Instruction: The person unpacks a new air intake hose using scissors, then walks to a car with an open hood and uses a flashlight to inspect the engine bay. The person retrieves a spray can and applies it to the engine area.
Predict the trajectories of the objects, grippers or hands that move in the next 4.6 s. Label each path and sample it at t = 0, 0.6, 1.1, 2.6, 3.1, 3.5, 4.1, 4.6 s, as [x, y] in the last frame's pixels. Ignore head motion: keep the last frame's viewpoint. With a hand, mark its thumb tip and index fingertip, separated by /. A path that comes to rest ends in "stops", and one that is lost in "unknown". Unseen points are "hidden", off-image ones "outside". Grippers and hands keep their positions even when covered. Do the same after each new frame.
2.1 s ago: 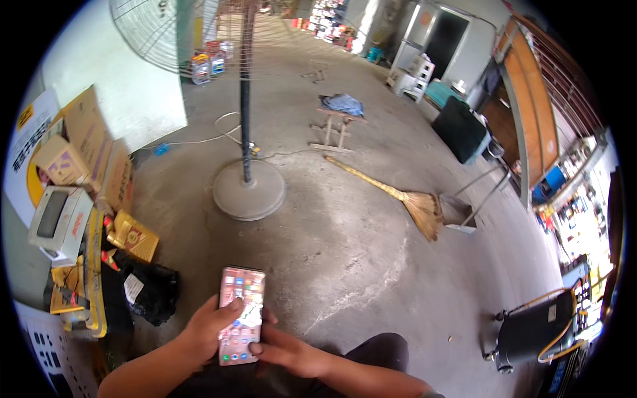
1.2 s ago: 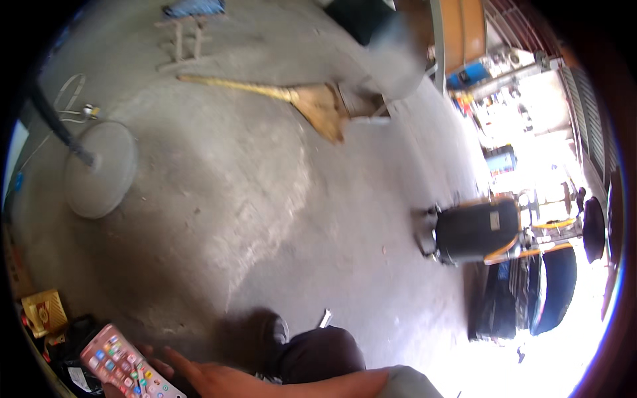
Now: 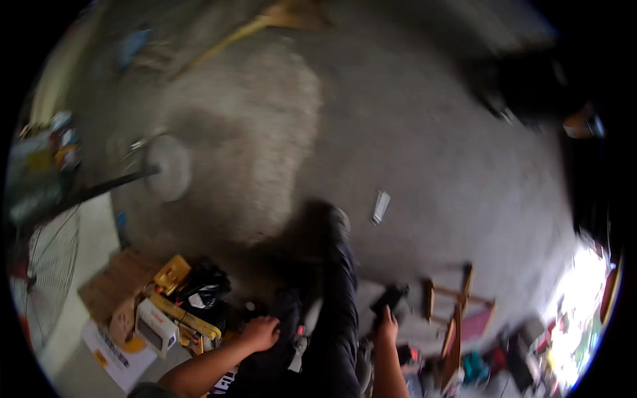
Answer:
black smartphone: [389, 301] [293, 291] [329, 261] [185, 324] [299, 387] [376, 378] [426, 362] [432, 359]
left hand: [279, 334]/[277, 325] [287, 341]/[285, 334] [256, 376]/[255, 369] [205, 387]/[184, 375] [299, 395]/[308, 382] [379, 383]/[393, 371] [432, 366]/[441, 360] [435, 362]/[444, 356]
right hand: [383, 304]/[378, 310] [295, 305]/[303, 310] [335, 276]/[357, 263] [173, 326]/[164, 291] [230, 327]/[223, 305] [232, 219]/[234, 197] [282, 380]/[273, 366] [276, 369]/[269, 356]

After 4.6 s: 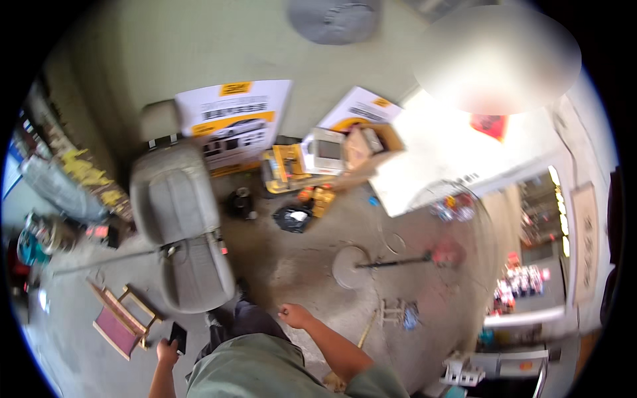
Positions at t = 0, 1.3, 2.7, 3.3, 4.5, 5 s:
black smartphone: [177, 338] [220, 332] [325, 390] [375, 369] [406, 312] [394, 312]
white phone charger with cable: [170, 251] [172, 244] outside outside [437, 298] [405, 280]
left hand: [176, 340]/[173, 345] [224, 341]/[220, 344] [325, 385]/[326, 378] [375, 364]/[373, 359] [410, 316]/[403, 316] [396, 316]/[392, 316]
right hand: [279, 314]/[282, 312] [175, 255]/[173, 250] outside outside [426, 302]/[426, 298] [396, 285]/[396, 281]

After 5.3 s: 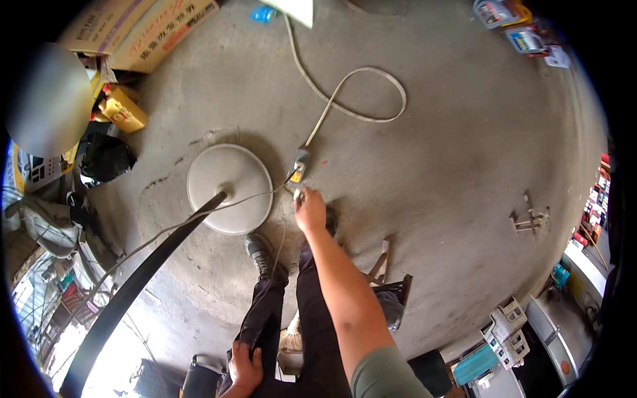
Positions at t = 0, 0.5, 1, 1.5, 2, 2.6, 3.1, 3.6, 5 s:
black smartphone: [254, 340] [257, 315] [255, 308] [253, 307] [259, 273] [244, 255] [229, 244] [232, 233] [229, 246]
white phone charger with cable: [298, 196] [297, 184] [300, 183] [295, 184] [290, 180] stops
left hand: [259, 351]/[250, 348] [260, 349]/[252, 346] [256, 345]/[248, 343] [256, 345]/[249, 342] [256, 303]/[262, 306] [247, 286]/[254, 288] [240, 271]/[248, 275] [246, 263]/[253, 264] [221, 248]/[223, 241]
right hand: [298, 200]/[305, 190] [295, 187]/[299, 175] [295, 187]/[299, 176] [291, 186]/[297, 175] [298, 293]/[289, 293] [286, 311]/[282, 307] [260, 282]/[261, 280] [262, 273]/[259, 275] [272, 277]/[272, 278]

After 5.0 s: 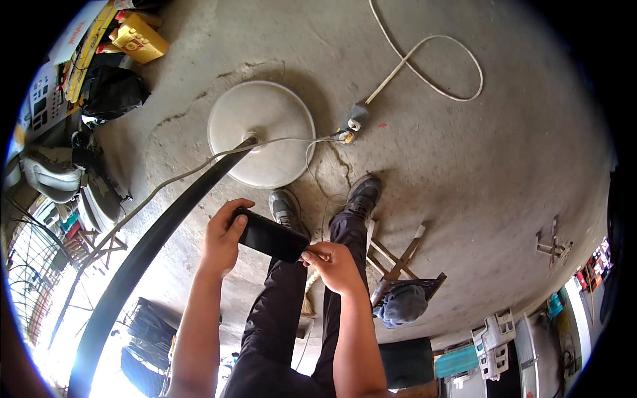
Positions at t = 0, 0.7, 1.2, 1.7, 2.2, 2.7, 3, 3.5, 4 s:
black smartphone: [271, 236] [292, 238] [295, 238] [295, 235] [297, 220] [285, 142] [283, 136] [278, 147] hidden
left hand: [246, 216]/[249, 205] [287, 187]/[306, 194] [284, 181]/[307, 194] [281, 182]/[300, 186] [293, 236]/[287, 223] [275, 154]/[270, 146] [268, 148]/[260, 146] [289, 287]/[282, 284] [331, 328]/[325, 315]
right hand: [304, 254]/[303, 255] [319, 229]/[291, 228] [326, 228]/[290, 229] [324, 226]/[292, 227] [315, 224]/[299, 229] [299, 230]/[302, 220] [292, 231]/[294, 222] [337, 300]/[332, 297] [390, 370]/[384, 364]

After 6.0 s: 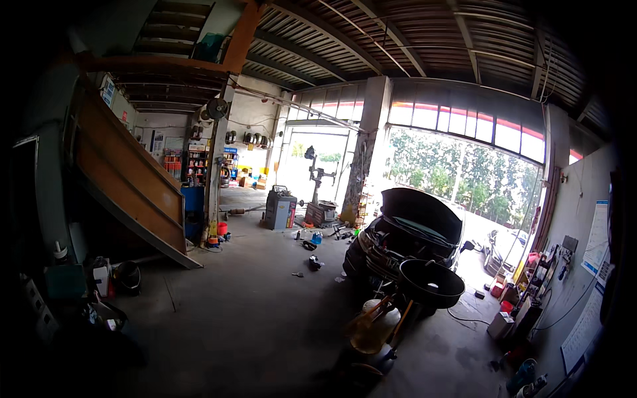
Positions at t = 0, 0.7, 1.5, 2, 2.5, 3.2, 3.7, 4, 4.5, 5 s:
air intake hose wrapped in black plastic: [314, 264] [314, 264] [314, 264] [314, 264] [314, 264] [314, 264] [314, 262] [312, 263] [312, 250] [310, 240]
left hand: outside [233, 349]/[232, 350] [253, 307]/[251, 309] [277, 254]/[276, 255] [278, 249]/[277, 251] [305, 240]/[305, 241] [313, 249]/[312, 250] [311, 245]/[311, 246] [311, 245]/[309, 250] [311, 238]/[311, 241]
right hand: outside [297, 352]/[297, 354] [327, 304]/[329, 307] [322, 283]/[322, 287] [331, 246]/[331, 248] [317, 250]/[319, 253] [314, 263]/[319, 262] [313, 264]/[316, 262] [317, 247]/[314, 244] [301, 275]/[299, 275]

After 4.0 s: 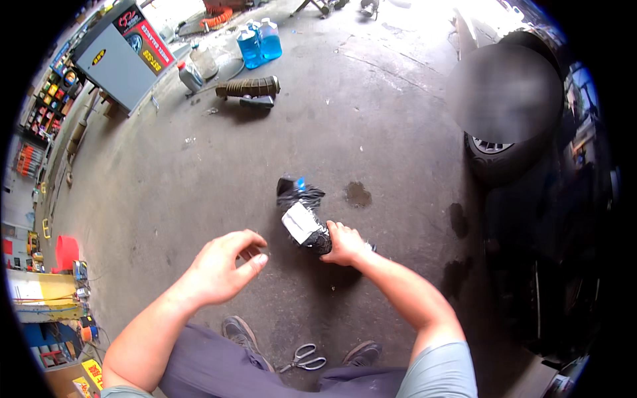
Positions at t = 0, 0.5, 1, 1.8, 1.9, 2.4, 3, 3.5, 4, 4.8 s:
air intake hose wrapped in black plastic: [310, 227] [282, 244] [213, 173] [240, 210] [252, 226] [252, 244] [239, 247] [236, 247] [237, 243] [246, 227]
metal scissors: [303, 359] [303, 359] [296, 364] [314, 310] [322, 297] [304, 293] [279, 307] [281, 306] [283, 291] [282, 276]
left hand: [267, 261]/[264, 246] [269, 273]/[270, 259] [216, 196]/[230, 189] [232, 239]/[240, 228] [242, 249]/[247, 240] [265, 281]/[253, 262] [261, 285]/[257, 277] [261, 272]/[259, 266] [261, 242]/[259, 239] [275, 226]/[273, 216]
right hand: [326, 255]/[328, 221] [315, 219]/[276, 206] [312, 362]/[304, 357] [326, 307]/[331, 300] [324, 297]/[334, 292] [316, 297]/[301, 307] [283, 304]/[280, 328] [286, 304]/[283, 325] [289, 286]/[284, 311] [286, 278]/[287, 298]

